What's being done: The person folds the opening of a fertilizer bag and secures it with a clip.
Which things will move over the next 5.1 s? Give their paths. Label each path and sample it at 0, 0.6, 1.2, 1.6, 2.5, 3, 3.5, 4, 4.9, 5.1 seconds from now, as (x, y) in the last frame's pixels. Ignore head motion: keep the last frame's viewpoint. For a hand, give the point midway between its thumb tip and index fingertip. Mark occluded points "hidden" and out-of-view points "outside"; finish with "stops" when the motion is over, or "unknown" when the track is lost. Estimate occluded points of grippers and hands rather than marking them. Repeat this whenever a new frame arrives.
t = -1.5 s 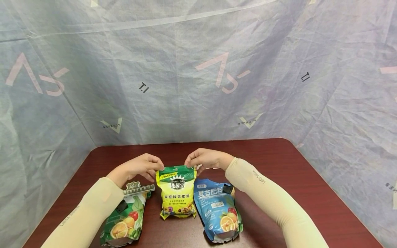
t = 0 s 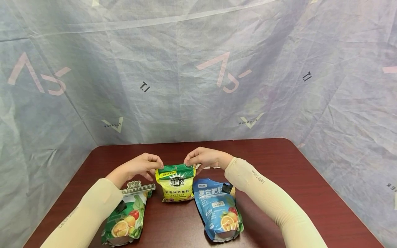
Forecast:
left hand: (163, 168) (161, 163) (163, 161) (167, 167) (168, 180) (169, 180) (168, 179) (168, 182) stops

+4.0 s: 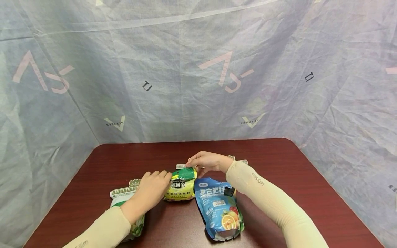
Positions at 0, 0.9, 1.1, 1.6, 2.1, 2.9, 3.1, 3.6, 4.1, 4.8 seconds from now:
right hand: (187, 167) (191, 168) (192, 168) (192, 167) (194, 167) (192, 165) (190, 167) (185, 175) (184, 180) (185, 180)

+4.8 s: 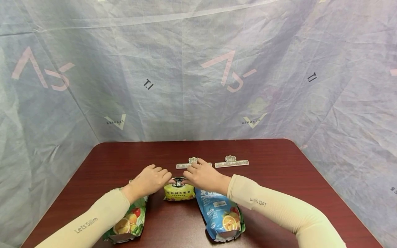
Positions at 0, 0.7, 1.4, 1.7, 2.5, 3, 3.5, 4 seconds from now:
left hand: (169, 181) (166, 182) (163, 183) (163, 184) stops
right hand: (186, 180) (193, 180) (194, 180) (194, 182) (194, 183) (194, 182) (194, 176) (196, 168)

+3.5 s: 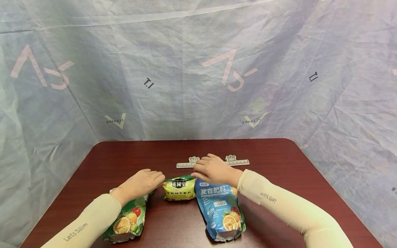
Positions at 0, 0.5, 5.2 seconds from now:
right hand: (195, 176) (197, 168) (191, 164)

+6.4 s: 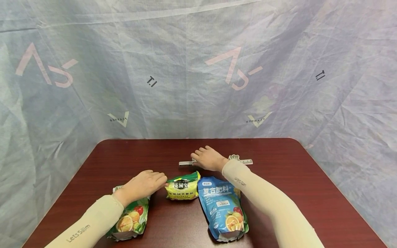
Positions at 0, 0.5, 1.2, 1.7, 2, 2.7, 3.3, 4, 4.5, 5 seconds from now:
long white bag clip: (196, 163) (198, 161) (199, 160) (199, 162) (199, 166) (199, 171) (197, 178) (193, 181) (189, 182) (185, 183)
right hand: (194, 162) (197, 162) (198, 161) (198, 164) (199, 168) (201, 174) (199, 180) (193, 182) (187, 183) (184, 184)

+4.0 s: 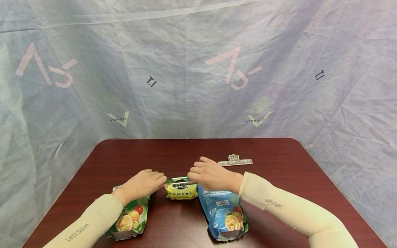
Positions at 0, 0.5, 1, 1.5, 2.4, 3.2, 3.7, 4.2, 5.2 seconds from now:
long white bag clip: (193, 180) (189, 182) (185, 182) (181, 182) stops
right hand: (193, 181) (187, 183) (184, 183) (179, 183) (177, 183) (177, 183) (176, 182) (187, 181) (197, 183)

